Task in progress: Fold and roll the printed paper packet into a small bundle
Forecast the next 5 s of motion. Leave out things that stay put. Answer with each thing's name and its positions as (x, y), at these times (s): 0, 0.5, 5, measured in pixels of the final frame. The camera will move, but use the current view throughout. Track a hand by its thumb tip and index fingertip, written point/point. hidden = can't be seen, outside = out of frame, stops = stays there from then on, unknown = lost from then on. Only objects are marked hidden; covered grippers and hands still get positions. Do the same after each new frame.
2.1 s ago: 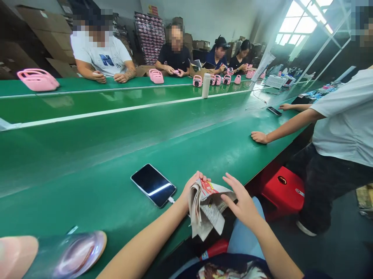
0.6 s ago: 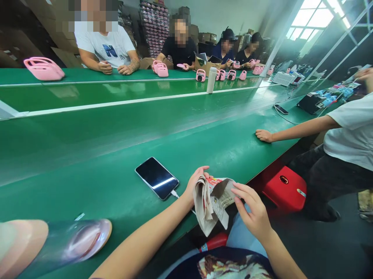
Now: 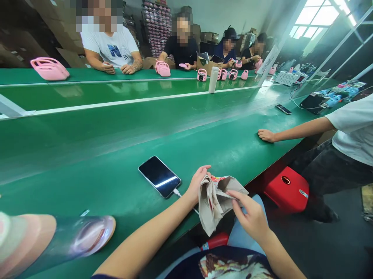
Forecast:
folded printed paper packet: (217, 201) (216, 207) (238, 207)
left hand: (209, 168)/(209, 167) (217, 172)/(214, 170) (222, 227)/(238, 214)
right hand: (233, 202)/(227, 194) (235, 184)/(231, 182) unknown

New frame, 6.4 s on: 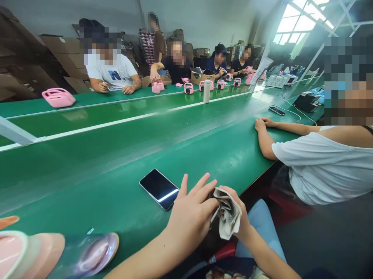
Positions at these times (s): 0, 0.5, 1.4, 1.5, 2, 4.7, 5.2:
folded printed paper packet: (227, 212) (232, 217) (216, 230) (214, 235) (223, 219) (234, 214) (234, 206)
left hand: (212, 203)/(218, 204) (218, 208)/(219, 209) (190, 234)/(207, 247) (193, 236)/(201, 243) (204, 216)/(216, 218) (244, 240)/(219, 186) (243, 248)/(211, 183)
right hand: (220, 203)/(220, 190) (214, 209)/(215, 195) (206, 228)/(204, 206) (203, 236)/(203, 211) (213, 215)/(213, 197) unknown

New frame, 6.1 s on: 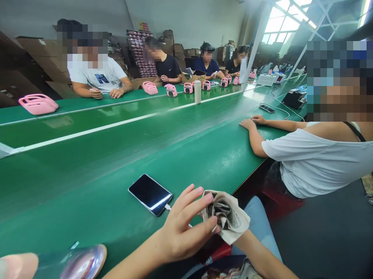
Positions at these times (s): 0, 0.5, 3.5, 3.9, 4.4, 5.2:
folded printed paper packet: (226, 215) (226, 228) (226, 220) (212, 226) (211, 227) (215, 225)
left hand: (206, 221)/(214, 220) (203, 241)/(219, 229) (196, 226)/(216, 230) (198, 229)/(200, 241) (200, 215)/(203, 226) (205, 207)/(204, 218)
right hand: (206, 222)/(207, 203) (204, 227)/(204, 211) unknown

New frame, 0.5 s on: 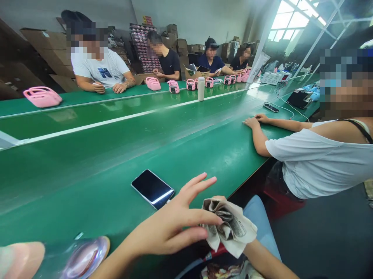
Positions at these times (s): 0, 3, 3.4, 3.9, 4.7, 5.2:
folded printed paper packet: (228, 225) (229, 217) (214, 223) (213, 223) (218, 221) (221, 220)
left hand: (207, 236)/(223, 226) (200, 222)/(220, 226) (201, 225)/(203, 237) (203, 211)/(206, 222) (208, 204)/(207, 214) (211, 203)/(213, 214)

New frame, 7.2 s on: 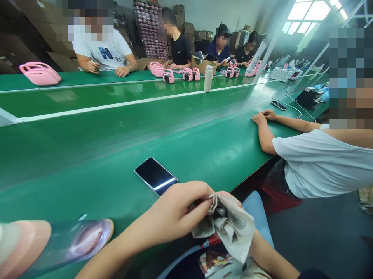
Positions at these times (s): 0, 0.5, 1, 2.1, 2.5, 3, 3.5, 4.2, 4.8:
folded printed paper packet: (228, 223) (208, 188) (205, 171) (209, 123) (207, 125) (200, 126) (211, 118) (207, 123) (205, 131)
left hand: (211, 202)/(214, 209) (205, 180)/(199, 188) (202, 166)/(199, 173) (181, 140)/(181, 119) (180, 139)/(185, 121) (183, 131)/(185, 130) (188, 141)/(199, 130) (186, 137)/(191, 129) (185, 142)/(171, 110)

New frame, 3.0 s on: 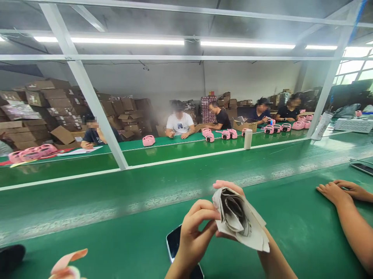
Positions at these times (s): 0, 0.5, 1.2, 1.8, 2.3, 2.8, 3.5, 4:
folded printed paper packet: (238, 218) (251, 211) (246, 215) (244, 225) (240, 241) (239, 226) (238, 218) (234, 215)
left hand: (220, 221)/(222, 220) (225, 230)/(237, 226) (222, 226)/(228, 221) (222, 228)/(211, 198) (213, 211)/(210, 189) (221, 225)/(222, 207) (218, 227)/(220, 219) (212, 226)/(221, 223)
right hand: (217, 239)/(221, 188) (228, 239)/(226, 190) (222, 233)/(223, 192) unknown

